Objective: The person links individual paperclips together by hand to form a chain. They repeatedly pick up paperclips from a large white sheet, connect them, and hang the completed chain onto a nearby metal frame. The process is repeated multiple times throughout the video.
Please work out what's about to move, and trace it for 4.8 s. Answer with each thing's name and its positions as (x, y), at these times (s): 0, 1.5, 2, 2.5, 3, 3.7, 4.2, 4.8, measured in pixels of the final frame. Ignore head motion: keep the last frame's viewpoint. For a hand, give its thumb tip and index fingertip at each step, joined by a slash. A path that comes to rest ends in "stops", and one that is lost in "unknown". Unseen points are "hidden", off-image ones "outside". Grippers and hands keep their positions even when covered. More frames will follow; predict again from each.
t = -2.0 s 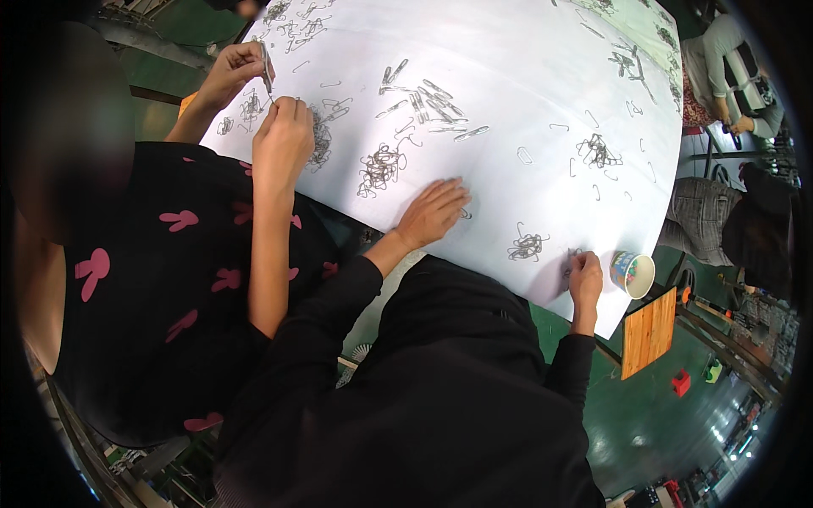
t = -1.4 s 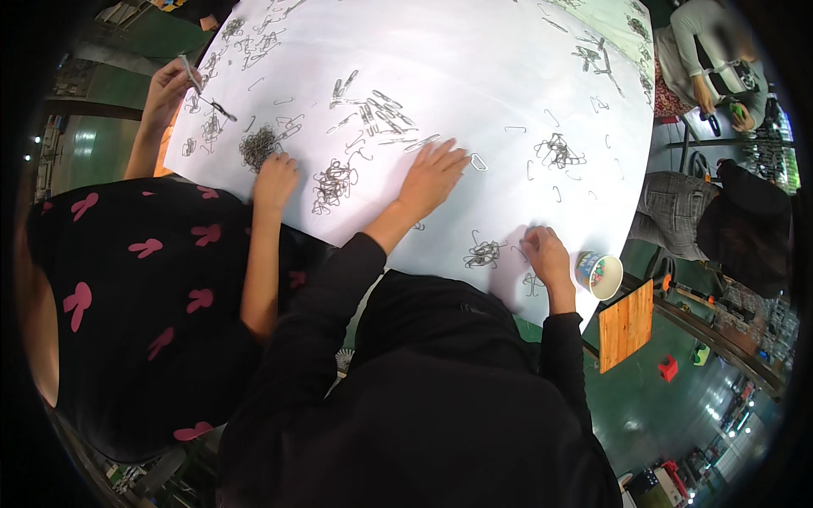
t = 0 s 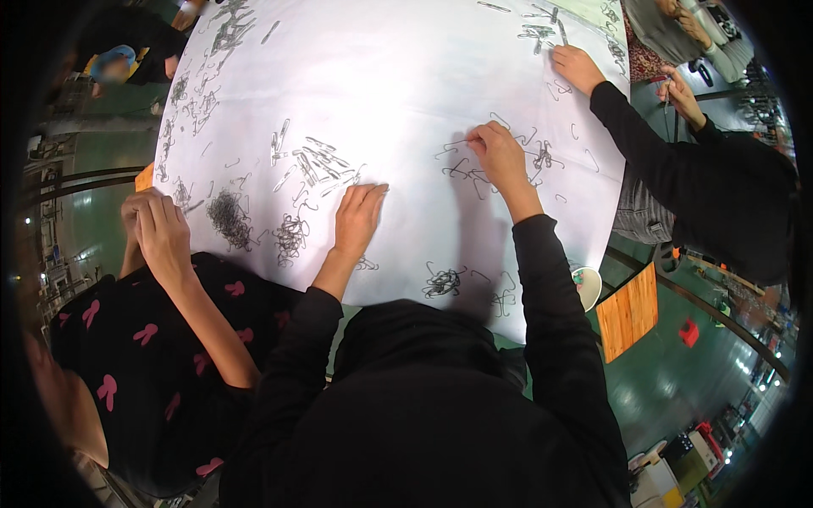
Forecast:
chain of metal links and hooks: hidden hidden (411, 206) (435, 230) (420, 247) (399, 196) (397, 197) (408, 205)
left hand: (381, 198)/(385, 187) (364, 178)/(355, 171) (406, 216)/(401, 213) (345, 193)/(341, 186) (383, 191)/(382, 187) (396, 204)/(392, 196) (395, 207)/(389, 198) (404, 213)/(399, 205)
right hand: (473, 142)/(473, 139) (430, 221)/(429, 216) (419, 203)/(417, 199) (451, 208)/(448, 205) (422, 233)/(421, 231) (461, 192)/(463, 189) (440, 189)/(440, 191) (418, 198)/(418, 190)

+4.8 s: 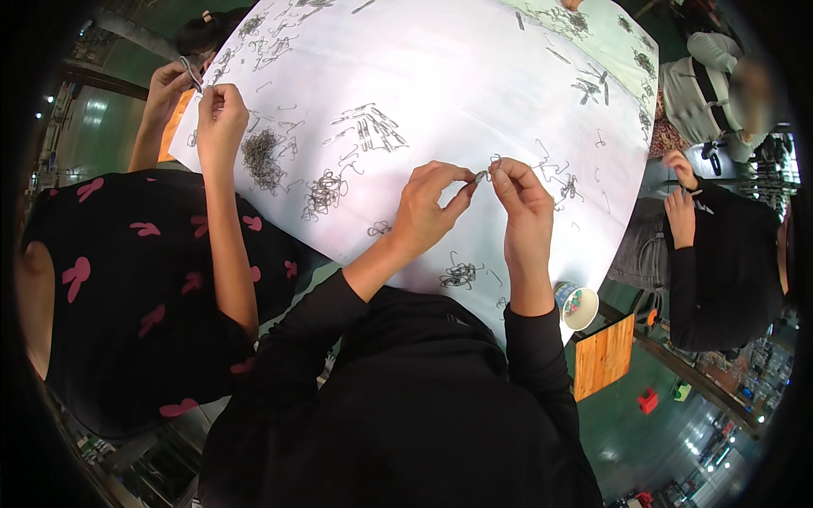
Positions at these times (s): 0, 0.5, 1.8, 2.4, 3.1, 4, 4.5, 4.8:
chain of metal links and hooks: (479, 179) (484, 183) (475, 163) (448, 150) (481, 177) (500, 195) (481, 176) (493, 175)
flat slotted metal link: hidden hidden hidden hidden hidden hidden (493, 83) (521, 106)
left hand: (468, 188)/(469, 178) (443, 168)/(443, 158) (475, 160)/(468, 157) (445, 152)/(436, 148) (474, 186)/(470, 181) (386, 153)/(386, 143) (497, 112)/(488, 96) (511, 135)/(509, 119)
right hand: (495, 174)/(494, 168) (506, 176)/(504, 172) (475, 188)/(476, 184) (518, 188)/(521, 188) (515, 176)/(511, 166) (543, 184)/(546, 178) (501, 167)/(502, 166) (499, 168)/(502, 161)

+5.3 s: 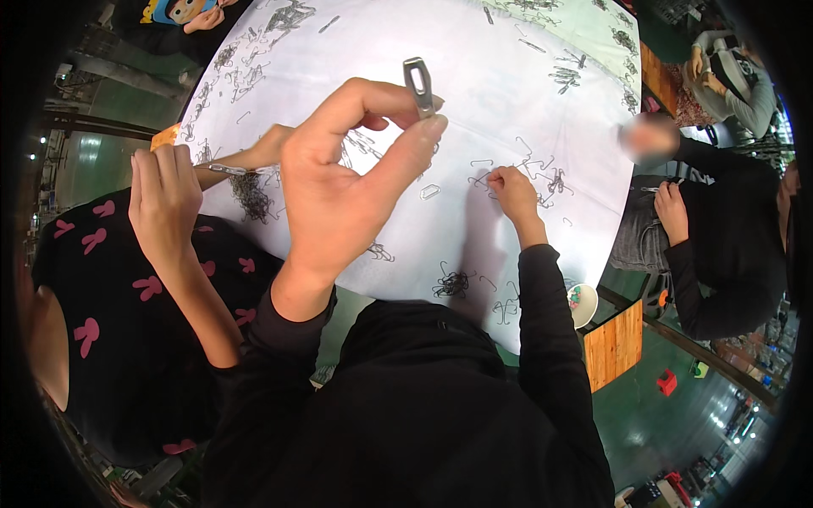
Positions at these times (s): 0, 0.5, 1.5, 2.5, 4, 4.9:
chain of metal links and hooks: (426, 127) (413, 153) (434, 186) (448, 205) (393, 105) (404, 128)
flat slotted metal link: (420, 94) (402, 103) (437, 179) (472, 188) hidden hidden
wire hook: hidden (490, 170) (473, 131) (556, 142) hidden hidden
left hand: (429, 131)/(425, 117) (411, 135)/(405, 126) (433, 199)/(421, 189) (372, 154)/(376, 147) outside outside
right hand: (492, 181)/(493, 181) (492, 181)/(494, 180) (463, 173)/(460, 150) (526, 175)/(528, 143) (482, 166)/(487, 162) unknown

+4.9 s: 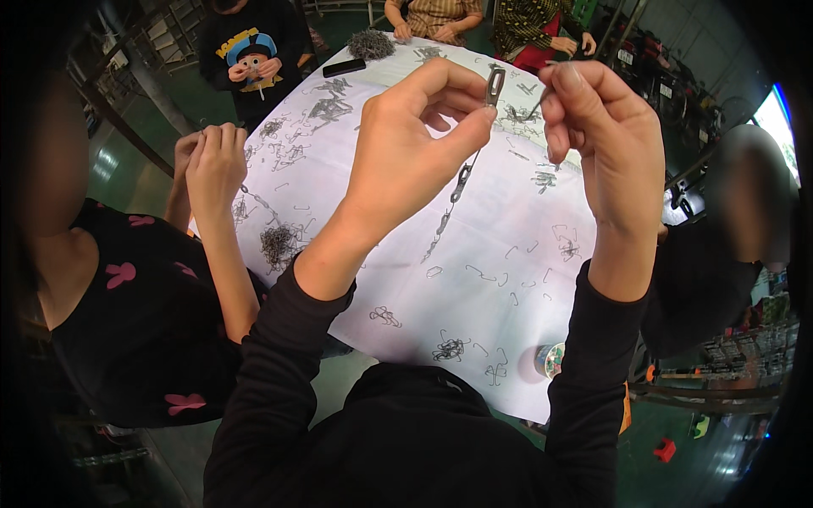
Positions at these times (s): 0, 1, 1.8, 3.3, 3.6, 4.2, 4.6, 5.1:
chain of metal links and hooks: (462, 178) (578, 228) (564, 243) hidden outside outside outside outside
oval metal ring: (433, 272) (436, 271) (653, 82) hidden hidden hidden hidden hidden
left hand: (489, 119)/(480, 98) (437, 275)/(432, 266) (632, 62)/(623, 57) unknown
right hand: (563, 70)/(542, 81) (749, 129)/(728, 92) (670, 147)/(657, 124) (530, 247)/(528, 243) (523, 240)/(525, 241) outside outside outside

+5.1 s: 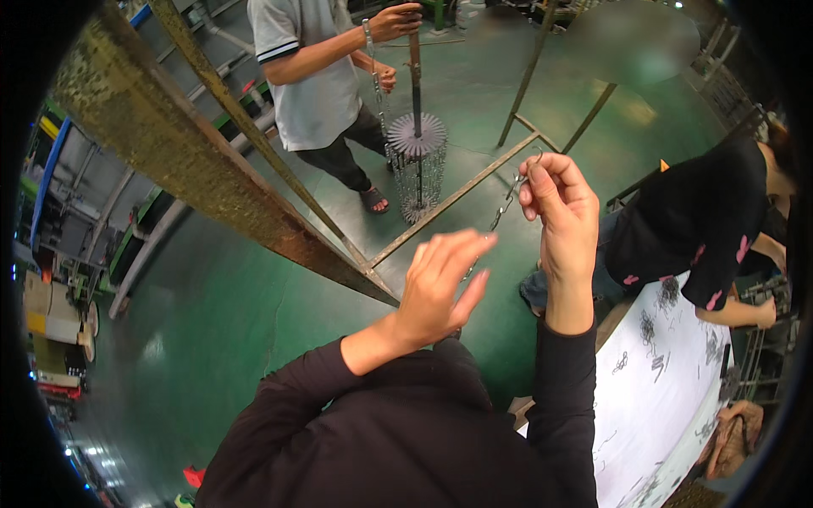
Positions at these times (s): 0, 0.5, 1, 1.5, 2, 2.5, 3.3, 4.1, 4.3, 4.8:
chain of metal links and hooks: (500, 213) (474, 104) outside (402, 35) (405, 13) outside outside (391, 73) stops
left hand: (479, 272)/(488, 238) (387, 331)/(384, 323) (372, 369)/(370, 368) (380, 384)/(378, 386) (377, 379)/(376, 381) (389, 387)/(388, 388) (385, 379)/(385, 380) (366, 372)/(363, 340) outside/(145, 501) outside/(137, 413)
right hand: (539, 165)/(532, 162) (499, 9)/(490, 9) outside outside outside outside outside outside (456, 138)/(452, 137) (477, 333)/(477, 332)

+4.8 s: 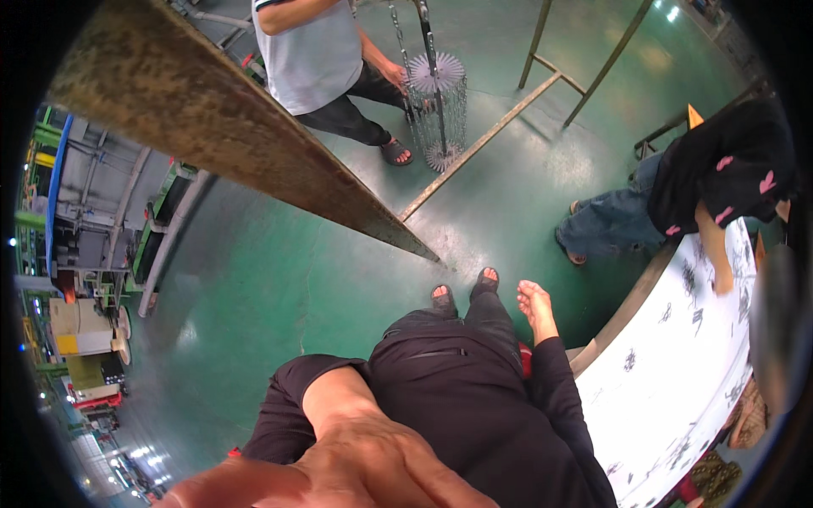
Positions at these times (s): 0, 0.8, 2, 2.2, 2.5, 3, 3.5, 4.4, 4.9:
flat slotted metal link: hidden hidden (676, 441) (676, 441) (676, 441) (676, 441) (676, 441) (683, 423) (678, 375)
bunch of flat metal links: hidden hidden (656, 465) (656, 465) (656, 465) (656, 465) (656, 465) (674, 420) (675, 399)
right hand: (519, 283)/(520, 282) (549, 313)/(548, 312) (633, 340)/(631, 337) (638, 332)/(636, 329) (625, 355)/(624, 353) (614, 382)/(612, 378) (640, 440)/(644, 439) (670, 418)/(675, 423) (684, 397)/(689, 400)

